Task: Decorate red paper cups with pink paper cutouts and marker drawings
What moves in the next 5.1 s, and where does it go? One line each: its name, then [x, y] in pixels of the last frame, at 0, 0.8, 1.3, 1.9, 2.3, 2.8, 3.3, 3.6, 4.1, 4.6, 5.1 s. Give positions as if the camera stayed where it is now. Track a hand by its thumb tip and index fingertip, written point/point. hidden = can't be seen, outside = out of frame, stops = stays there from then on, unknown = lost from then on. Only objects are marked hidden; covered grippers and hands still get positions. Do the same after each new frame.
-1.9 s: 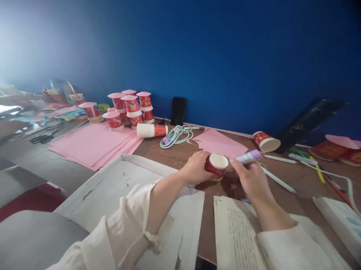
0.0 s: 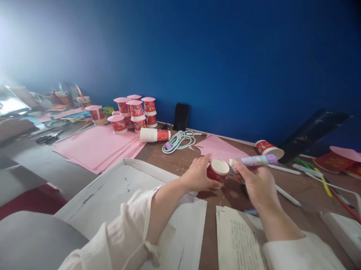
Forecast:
purple glue stick: [254, 160] [249, 157] [252, 160] [255, 160] [251, 163] [256, 165] [251, 167] [249, 168] [248, 171] [247, 172] [246, 173]
left hand: [225, 187]/[213, 155] [225, 183]/[218, 168] [224, 184]/[220, 167] [224, 184]/[221, 169] [223, 184]/[222, 169] [226, 179]/[212, 150] [237, 183]/[230, 164] [232, 179]/[230, 170] [236, 180]/[227, 171] stops
right hand: [234, 162]/[235, 163] [231, 163]/[231, 163] [234, 164]/[235, 160] [235, 164]/[235, 160] [232, 167]/[232, 164] [245, 162]/[241, 162] [236, 170]/[233, 167] [235, 170]/[231, 168] [239, 170]/[234, 171] [237, 174]/[233, 175] [238, 175]/[232, 178]

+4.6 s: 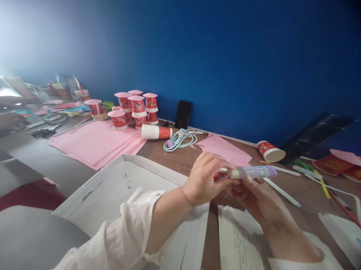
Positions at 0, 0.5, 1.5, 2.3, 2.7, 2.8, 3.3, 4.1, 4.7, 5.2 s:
purple glue stick: [252, 173] [250, 173] [243, 173] [245, 172] [244, 171] [246, 172] [247, 174] [241, 172] [249, 173] [254, 174]
left hand: [243, 182]/[234, 170] [242, 179]/[235, 170] [245, 184]/[234, 167] [241, 179]/[232, 168] [239, 177]/[228, 167] [240, 179]/[229, 169] [240, 178]/[230, 169] [232, 177]/[231, 165] [236, 177]/[232, 168] [235, 178]/[232, 169]
right hand: [242, 174]/[237, 175] [243, 175]/[236, 178] [256, 166]/[250, 160] [256, 166]/[252, 162] [255, 167]/[251, 163] [256, 168]/[252, 163] [255, 170]/[252, 163] [254, 168]/[249, 166] [257, 169]/[255, 163] [259, 170]/[260, 166]

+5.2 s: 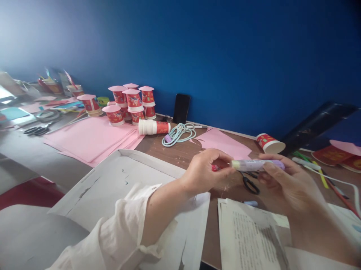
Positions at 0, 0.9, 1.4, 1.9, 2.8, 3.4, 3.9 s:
red paper cup: [217, 166] [218, 167] [220, 166] [220, 166] [221, 166] [222, 167] [227, 175]
purple glue stick: [256, 166] [257, 159] [280, 168] [293, 174] [288, 173] stops
white pen: hidden hidden [283, 182] [283, 182] [285, 190] [277, 188] [298, 196]
left hand: [235, 170]/[232, 162] [243, 177]/[231, 139] [221, 154]/[217, 142] [210, 147]/[210, 146] [224, 162]/[224, 153] [231, 170]/[223, 164] [233, 173]/[230, 158]
right hand: [260, 162]/[260, 158] [270, 154]/[263, 156] unknown

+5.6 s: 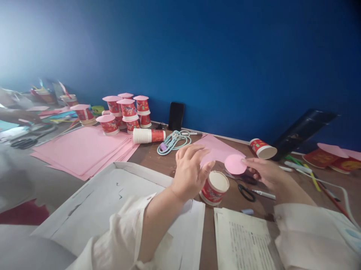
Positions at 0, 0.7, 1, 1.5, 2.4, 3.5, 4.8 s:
pink paper circle: hidden [224, 180] [221, 179] [220, 181] [218, 181] [213, 175] [215, 173]
left hand: [212, 163]/[210, 152] [207, 158]/[206, 160] [213, 160]/[209, 166] [217, 172]/[211, 164] [213, 171]/[211, 164] [206, 167]/[206, 160] [212, 168]/[208, 161]

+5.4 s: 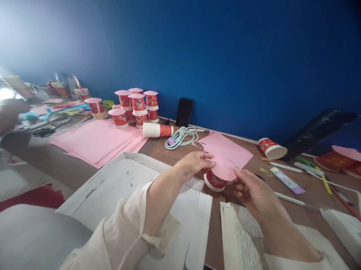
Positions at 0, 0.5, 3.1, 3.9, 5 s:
left hand: [219, 164]/[216, 158] [220, 164]/[216, 159] [220, 153]/[212, 148] [224, 159]/[226, 161] [224, 161]/[225, 154]

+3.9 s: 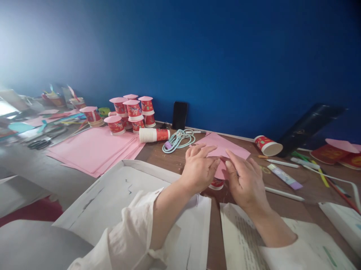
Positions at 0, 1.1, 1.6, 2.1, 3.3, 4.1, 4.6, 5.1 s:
left hand: [220, 160]/[223, 161] [220, 162]/[221, 154] [225, 170]/[220, 154] [222, 166]/[216, 149] [217, 168]/[219, 157] [209, 158]/[206, 146] [210, 161]/[206, 146] unknown
right hand: [228, 165]/[225, 151] [237, 172]/[235, 153] [226, 177]/[229, 157] [223, 180]/[230, 157] [221, 173]/[224, 157] [230, 166]/[233, 157] [229, 167]/[233, 156] [231, 169]/[233, 158]

